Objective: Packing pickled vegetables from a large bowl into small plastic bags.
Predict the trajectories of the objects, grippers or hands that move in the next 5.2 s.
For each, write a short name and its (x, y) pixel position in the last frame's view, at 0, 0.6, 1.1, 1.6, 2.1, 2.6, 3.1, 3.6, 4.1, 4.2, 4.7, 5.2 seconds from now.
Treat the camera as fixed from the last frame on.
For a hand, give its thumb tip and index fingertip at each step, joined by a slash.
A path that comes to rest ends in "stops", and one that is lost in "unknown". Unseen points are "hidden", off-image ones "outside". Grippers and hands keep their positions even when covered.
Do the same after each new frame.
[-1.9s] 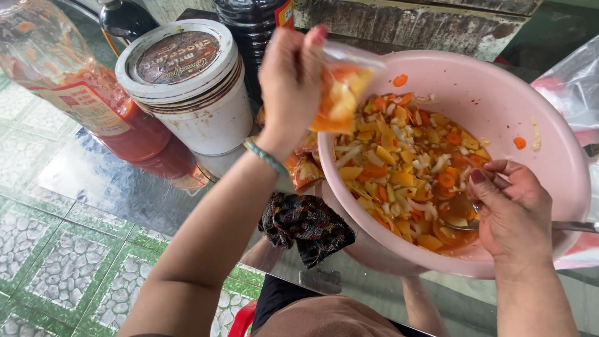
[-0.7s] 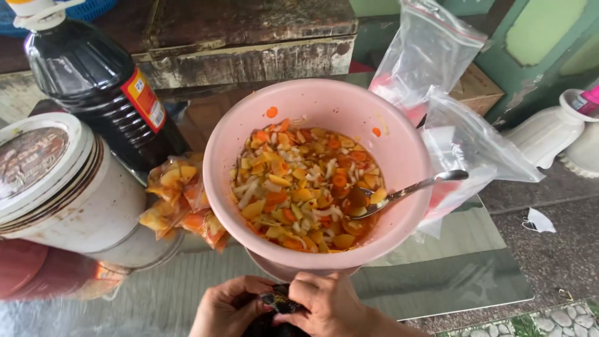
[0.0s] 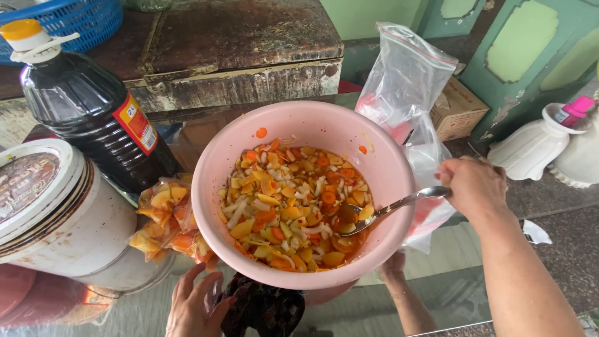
dark patterned cloth: (264, 307) (264, 307) (264, 307) (264, 307) (264, 307) (264, 307) (264, 307) (253, 302) stops
large clear plastic storage bag: (429, 178) (434, 185) (433, 186) (433, 184) (431, 186) (436, 179) (442, 166) stops
stack of empty small zip bags: hidden hidden hidden hidden hidden hidden (516, 174) (386, 282) (377, 284) stops
small clear zip bag: hidden hidden hidden hidden hidden hidden hidden hidden (446, 257) (454, 262) (340, 265) (301, 152)
left hand: (228, 302)/(215, 274) (229, 301)/(220, 273) (224, 305)/(210, 280) (232, 302)/(222, 272) (234, 303)/(224, 275) (232, 303)/(221, 276) (243, 315)/(235, 303) (285, 331)/(281, 310) (289, 334)/(283, 314) outside/(304, 328) (333, 276)/(345, 252) (297, 158)/(290, 149)
right hand: (439, 184)/(447, 172) (437, 158)/(426, 146) (431, 175)/(419, 173) (433, 159)/(426, 148) (435, 156)/(427, 153) (442, 147)/(441, 152) (398, 287)/(393, 280) (410, 279)/(415, 273) (463, 264)/(459, 256) (478, 275)/(474, 263) (367, 290)/(363, 227) (320, 160)/(313, 144)

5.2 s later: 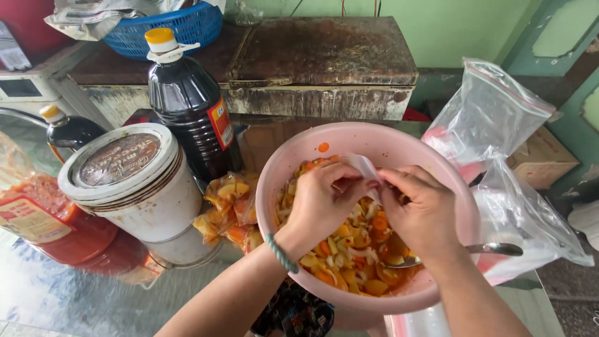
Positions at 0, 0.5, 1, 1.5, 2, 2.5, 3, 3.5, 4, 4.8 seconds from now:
large metal spoon: (468, 249) (468, 249) (468, 249) (468, 249) (468, 249) (468, 249) (468, 249) (425, 216) (381, 153) (413, 148)
small clear zip bag: (366, 175) (350, 172) (354, 175) (350, 178) (351, 182) (354, 187) (345, 183) (327, 194) (332, 206) (334, 196)
left hand: (361, 180)/(355, 170) (355, 171)/(356, 171) (354, 176)/(354, 176) (354, 181)/(356, 179) (351, 187)/(356, 198) (348, 203)/(333, 212) (335, 196)/(342, 191) (316, 204)/(320, 200) (327, 218)/(321, 213) (326, 210)/(325, 201)
right hand: (383, 186)/(379, 170) (363, 185)/(359, 170) (370, 185)/(364, 176) (364, 192)/(357, 177) (369, 203)/(356, 186) (370, 194)/(365, 181) (431, 216)/(438, 169) (420, 210)/(421, 214) (377, 148)/(376, 157) (459, 121)/(446, 140)

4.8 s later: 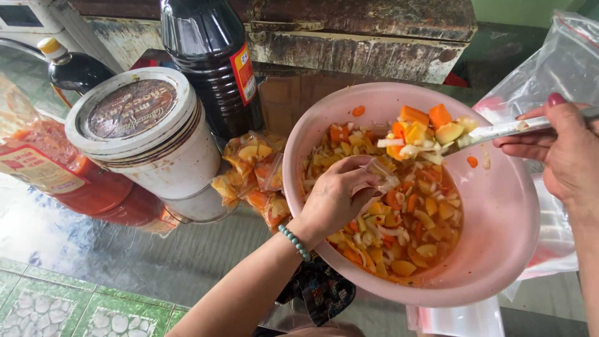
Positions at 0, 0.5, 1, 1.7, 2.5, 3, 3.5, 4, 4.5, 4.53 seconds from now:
large metal spoon: (496, 131) (479, 197) (494, 166) (493, 168) (478, 212) (474, 209) (505, 182) (501, 211) (492, 247) (492, 247)
small clear zip bag: (382, 178) (374, 201) (362, 215) (367, 194) (374, 209) (374, 214) (367, 213) (366, 215) (370, 223) (372, 223)
left hand: (371, 193)/(371, 183) (369, 202)/(367, 192) (357, 218)/(357, 208) (349, 199)/(365, 188) (364, 213)/(368, 207) (366, 210)/(367, 209) (363, 211)/(363, 208) (356, 216)/(357, 213) (357, 231)/(359, 225) (358, 232)/(360, 225)
right hand: (552, 99)/(527, 121) (495, 173)/(491, 176) (484, 159)/(490, 171) (541, 152)/(524, 162) (509, 213)/(501, 208) (476, 192)/(469, 202) (590, 189)/(551, 198) (528, 218)/(518, 220) (472, 210)/(501, 188) (446, 216)/(461, 184)

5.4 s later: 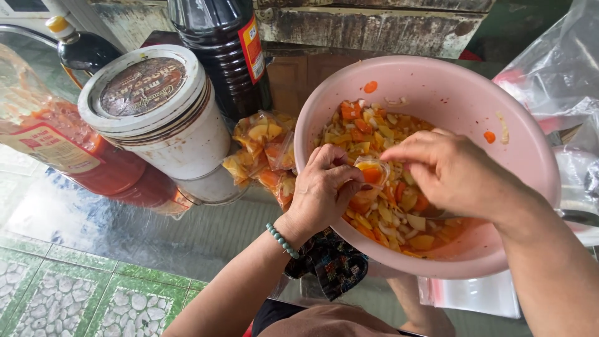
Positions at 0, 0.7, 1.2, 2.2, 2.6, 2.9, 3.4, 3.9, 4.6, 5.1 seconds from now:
small clear zip bag: (370, 182) (376, 187) (371, 191) (373, 203) (371, 200) (373, 200) (376, 204) (381, 204) (381, 202) (384, 201)
left hand: (356, 186)/(358, 178) (367, 197)/(368, 190) (356, 185)/(374, 168) (373, 195)/(373, 186) (377, 190)/(376, 183) (377, 190)/(379, 177) (374, 187)/(389, 148) (373, 188)/(384, 178) (373, 185)/(383, 177) (368, 188)/(377, 183)
right hand: (406, 170)/(382, 159) (402, 207)/(372, 172) (398, 210)/(395, 190) (391, 216)/(384, 194) (401, 202)/(398, 189) (403, 199)/(402, 188) (398, 197)/(401, 176) (409, 202)/(411, 176) (400, 201)/(398, 167) (400, 195)/(404, 172)

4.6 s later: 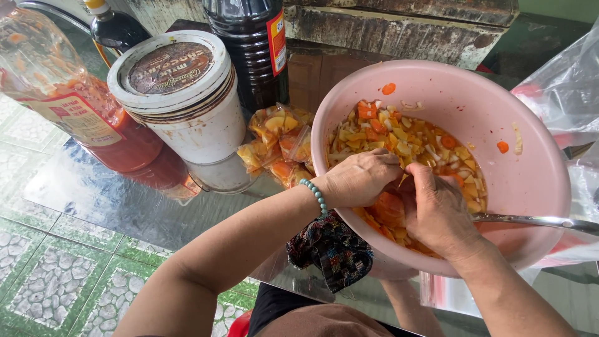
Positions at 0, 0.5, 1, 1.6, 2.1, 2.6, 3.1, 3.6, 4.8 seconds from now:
stack of empty small zip bags: (452, 293) (452, 293) (452, 293) (452, 293) (452, 293) (452, 293) (472, 296) (478, 295) (478, 295)
small clear zip bag: (393, 201) (395, 200) (393, 202) (392, 182) (376, 151) (304, 147) (268, 185) stops
small clear zip bag: hidden hidden hidden hidden hidden hidden hidden (461, 194) (434, 199)
left hand: (386, 185)/(396, 178) (380, 187)/(389, 183) (405, 193)/(402, 188) (380, 151)/(375, 155) (349, 114)/(346, 118) (316, 103)/(290, 93) (373, 175)/(363, 160) (464, 228)/(463, 223) (417, 223)/(421, 216)
right hand: (411, 202)/(412, 168) (412, 196)/(418, 173) (411, 191)/(424, 170) (423, 189)/(430, 172) (479, 184)/(503, 182) (458, 291)/(466, 284) (481, 292)/(488, 298) (502, 242)/(504, 218) (426, 232)/(426, 214)

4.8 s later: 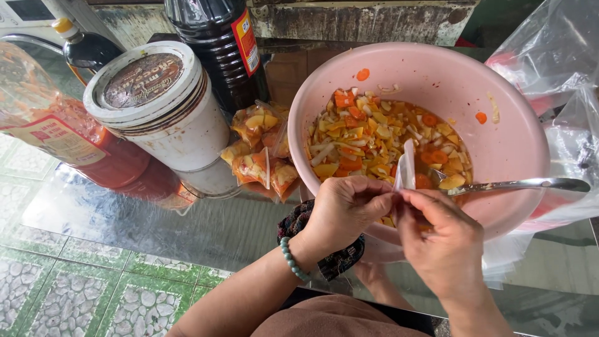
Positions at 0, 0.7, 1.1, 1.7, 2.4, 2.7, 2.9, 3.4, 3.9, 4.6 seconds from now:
large metal spoon: (501, 185) (501, 185) (501, 185) (481, 166) (450, 145) (483, 138) (485, 122) (435, 116) (440, 97) (438, 109)
small clear zip bag: (405, 175) (392, 156) (408, 171) (362, 141) (361, 148) (362, 148) (364, 152) (361, 161) (360, 154) (351, 151)
left hand: (391, 201)/(396, 194) (393, 176)/(381, 179) (395, 193)/(419, 178) (352, 147)/(347, 142) (354, 153)/(348, 148) (353, 153)/(347, 150) (354, 157)/(352, 151) (359, 150)/(356, 142) (361, 133)/(358, 129) (346, 145)/(343, 139)
right hand: (401, 208)/(400, 191) (416, 171)/(414, 159) (433, 171)/(424, 155) (523, 154)/(528, 157) (445, 148)/(440, 161) (509, 128)/(500, 131) (538, 108)/(522, 121) (481, 113)/(475, 115) (480, 103)/(477, 102) (484, 103)/(480, 103)

